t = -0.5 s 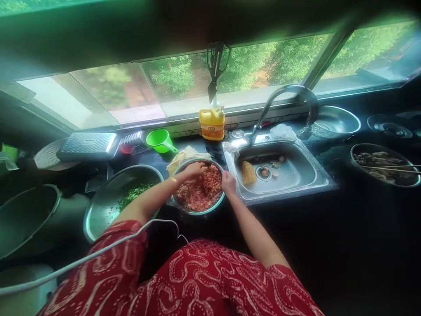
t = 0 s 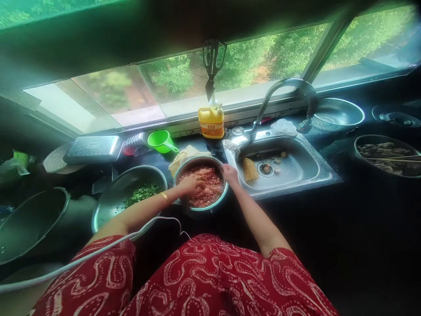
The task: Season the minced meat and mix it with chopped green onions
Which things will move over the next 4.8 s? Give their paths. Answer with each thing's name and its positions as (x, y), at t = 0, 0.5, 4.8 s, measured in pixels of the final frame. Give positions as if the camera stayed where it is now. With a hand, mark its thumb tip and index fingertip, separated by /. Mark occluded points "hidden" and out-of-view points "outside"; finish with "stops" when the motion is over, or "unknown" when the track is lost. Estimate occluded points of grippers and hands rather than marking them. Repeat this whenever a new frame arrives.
left hand: (202, 189)/(207, 186) (224, 181)/(222, 184) (205, 179)/(213, 177)
right hand: (225, 164)/(222, 171) (231, 179)/(227, 176) (227, 177)/(226, 171)

